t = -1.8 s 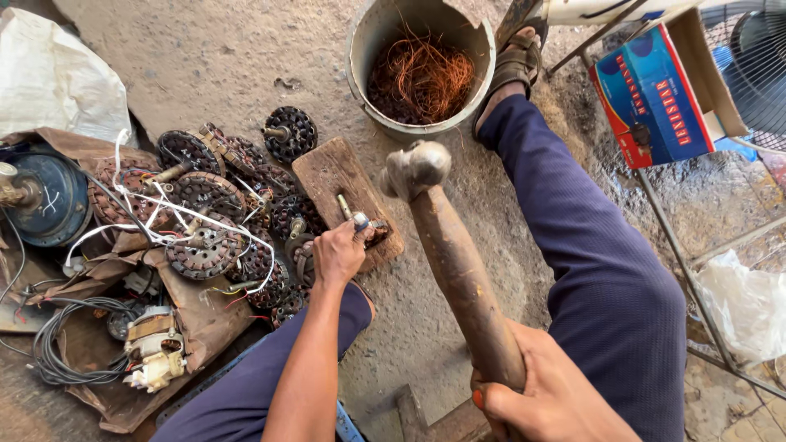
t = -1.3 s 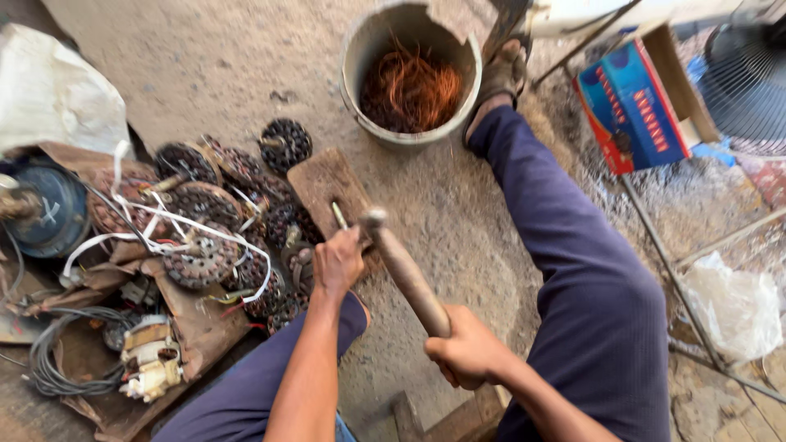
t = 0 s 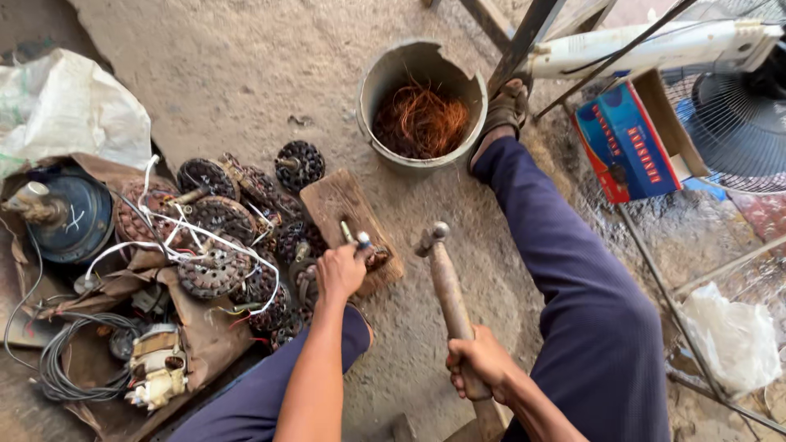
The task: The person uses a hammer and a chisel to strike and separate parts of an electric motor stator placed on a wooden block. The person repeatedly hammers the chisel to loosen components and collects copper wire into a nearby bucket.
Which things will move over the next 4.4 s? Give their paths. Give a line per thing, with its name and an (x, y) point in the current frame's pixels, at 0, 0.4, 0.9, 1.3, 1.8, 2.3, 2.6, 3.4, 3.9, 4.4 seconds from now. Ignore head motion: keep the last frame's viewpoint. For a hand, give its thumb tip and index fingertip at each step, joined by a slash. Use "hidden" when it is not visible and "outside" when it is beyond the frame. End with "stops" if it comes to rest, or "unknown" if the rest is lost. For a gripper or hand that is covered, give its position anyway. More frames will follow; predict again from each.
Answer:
ball-peen hammer with wooden handle: (452, 301) (422, 330) (413, 330) (409, 354) (403, 357) (418, 359) (411, 340) (413, 358) (434, 326) (442, 296)
blue-handled chisel: (362, 247) (326, 240) (360, 244) (426, 213) (276, 191) (257, 165) (298, 215) (310, 243) (337, 251) (315, 242)
round copper-brown stator with shaft: (371, 258) (365, 262) (368, 258) (425, 228) (440, 230) stops
round black stator with shaft: (298, 166) (298, 166) (298, 166) (298, 166) (298, 166) (296, 162) (327, 222) (373, 250) stops
left hand: (371, 244)/(360, 246) (326, 219)/(336, 229) (350, 267)/(350, 239) (411, 231)/(415, 217) (288, 184)/(271, 189) (267, 158)/(261, 167) (308, 220)/(295, 220) (325, 238)/(317, 251) (355, 245)/(347, 258) (331, 232)/(328, 239)
right hand: (455, 353)/(460, 351) (424, 369)/(430, 374) (420, 366)/(427, 373) (428, 389)/(433, 381) (459, 160)/(464, 153) (456, 160)/(463, 153) (458, 165)/(468, 157) (416, 386)/(424, 392) (438, 342)/(436, 348) (430, 321)/(433, 324)

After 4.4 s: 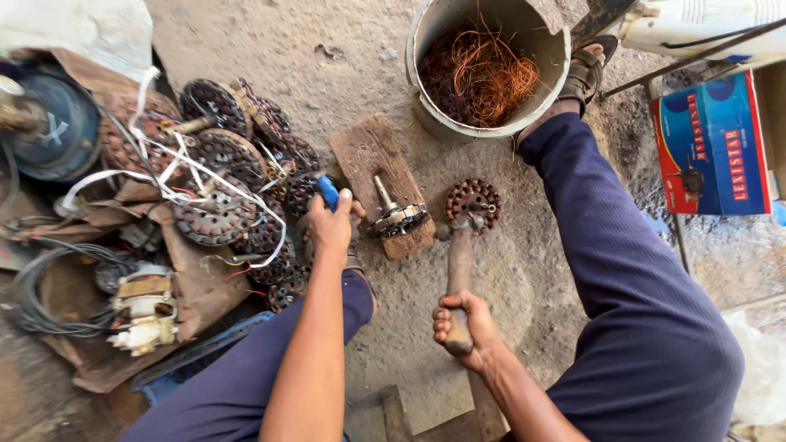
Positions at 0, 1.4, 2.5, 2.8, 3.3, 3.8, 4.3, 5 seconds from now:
ball-peen hammer with wooden handle: (459, 276) (446, 282) (442, 284) (453, 288) (457, 286) (489, 351) (489, 334) (526, 243)
blue-handled chisel: (329, 195) (379, 206) (387, 208) (394, 215) (401, 212) (387, 200) (396, 214) (415, 204)
left hand: (349, 187)/(343, 194) (398, 213)/(395, 203) (401, 212)/(397, 204) (407, 210)/(405, 202) (412, 204)/(408, 193) (403, 206)/(400, 203) (410, 212)/(408, 198) (420, 202)/(418, 189)
right hand: (442, 300)/(445, 304) (440, 301)/(437, 303) (435, 305)/(435, 309) (443, 311)/(446, 320) (473, 360)/(480, 349) (483, 376)/(486, 385) (485, 376)/(484, 378) (547, 366)/(538, 312)

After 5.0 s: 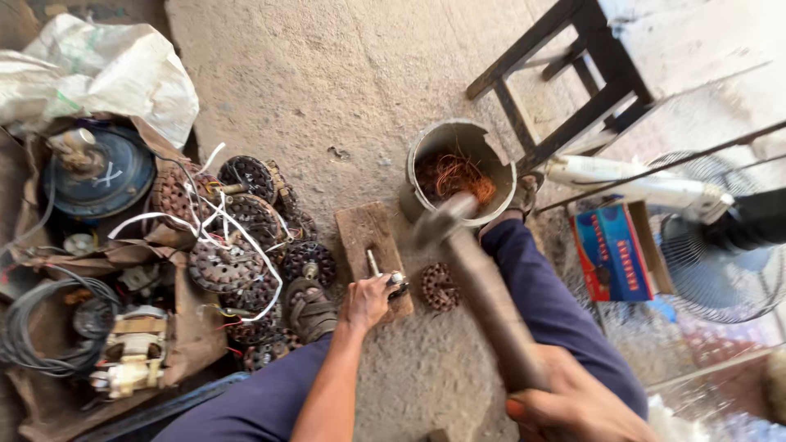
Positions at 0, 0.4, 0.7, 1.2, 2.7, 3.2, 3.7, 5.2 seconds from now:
ball-peen hammer with wooden handle: (489, 307) (439, 407) (433, 422) (452, 389) (474, 360) (464, 354) (608, 341) (442, 376)
blue-handled chisel: (393, 282) (394, 282) (378, 265) (376, 285) (369, 281) (383, 292) (394, 286) (355, 279)
left hand: (398, 281)/(396, 270) (391, 280)/(394, 271) (394, 273)/(380, 276) (390, 287)/(382, 282) (382, 289)/(380, 280) (386, 289)/(385, 279) (386, 280)/(398, 271) (356, 303)/(346, 288)
right hand: (508, 406)/(499, 364) outside/(460, 437) outside outside (471, 434)/(474, 428) outside/(466, 440) (485, 398)/(494, 376) (433, 418)/(437, 421)

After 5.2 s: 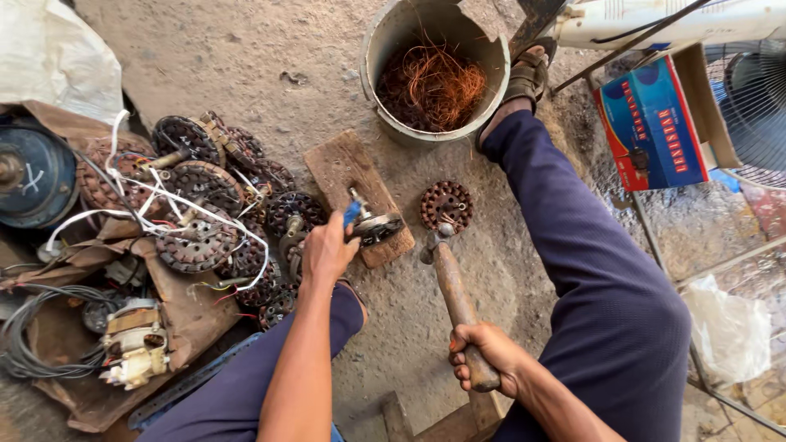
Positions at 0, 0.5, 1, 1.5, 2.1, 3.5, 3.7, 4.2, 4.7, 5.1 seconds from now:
ball-peen hammer with wooden handle: (458, 301) (454, 299) (458, 298) (457, 299) (473, 299) (463, 302) (473, 280) (466, 332) (471, 310) (468, 284)
blue-handled chisel: (351, 215) (352, 207) (359, 219) (362, 219) (368, 227) (380, 212) (386, 215) (348, 209) (363, 221) (374, 229)
left hand: (359, 240)/(343, 227) (370, 213)/(366, 206) (375, 223)/(372, 216) (377, 223)/(375, 216) (380, 224)/(380, 210) (389, 212)/(386, 208) (393, 217)/(385, 205) (373, 213)/(360, 221) (379, 223)/(377, 211) (386, 225)/(385, 216)
right hand: (454, 343)/(458, 345) (451, 340)/(453, 344) (453, 337)/(455, 340) (451, 337)/(453, 341) (481, 357)/(487, 365) (478, 373)/(486, 359) (459, 362)/(472, 345) (468, 372)/(474, 375) (475, 361)/(481, 366) (497, 384)/(495, 373)

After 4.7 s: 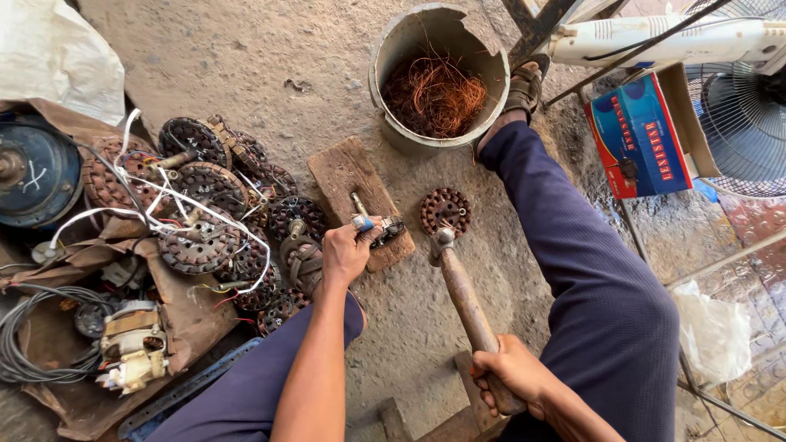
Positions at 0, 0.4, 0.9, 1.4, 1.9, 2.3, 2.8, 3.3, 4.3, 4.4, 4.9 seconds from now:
ball-peen hammer with wooden handle: (469, 313) (471, 284) (477, 228) (434, 264) (432, 282) (429, 305) (426, 331) (424, 332) (435, 232) (439, 195) (467, 189)
blue-handled chisel: (364, 226) (374, 234) (388, 223) (379, 223) (371, 222) (356, 221) (353, 223) (363, 237) (380, 218) stops
left hand: (379, 228)/(377, 216) (385, 230)/(384, 221) (392, 222)/(388, 211) (382, 227)/(378, 228) (384, 220)/(366, 223) (372, 211)/(363, 217) (368, 224)/(367, 217) (375, 238)/(374, 228) (386, 227)/(374, 224) (386, 225)/(376, 223) (392, 220)/(388, 213)
right hand: (475, 364)/(480, 369) (501, 381)/(499, 371) (508, 359)/(521, 346) (496, 351)/(481, 331) (474, 120)/(494, 121) (478, 122)/(494, 123) (444, 388)/(449, 388) (440, 385)/(449, 384) (455, 320)/(472, 312) (446, 312)/(462, 302) (509, 311)/(513, 302)

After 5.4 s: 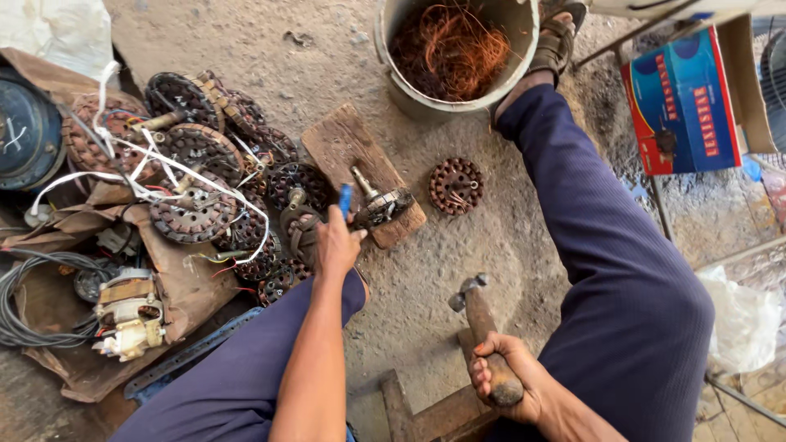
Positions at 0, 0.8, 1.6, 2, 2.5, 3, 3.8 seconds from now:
ball-peen hammer with wooden handle: (485, 334) (470, 311) (443, 269) (437, 271) (482, 258) (451, 281) (494, 260)
blue-handled chisel: (345, 203) (361, 185) (359, 190) (370, 188) (376, 194) (362, 186) (376, 194)
left hand: (367, 228)/(344, 215) (376, 183)/(364, 186) (374, 197)/(370, 188) (384, 196)/(378, 188) (387, 198)/(379, 189) (375, 194)/(364, 196) (385, 198)/(379, 186)
right hand: (476, 347)/(481, 355) (463, 337)/(466, 340) (431, 286)/(435, 292) (426, 294)/(428, 297) (477, 314)/(476, 313) (461, 346)/(460, 335) (495, 336)/(510, 346)

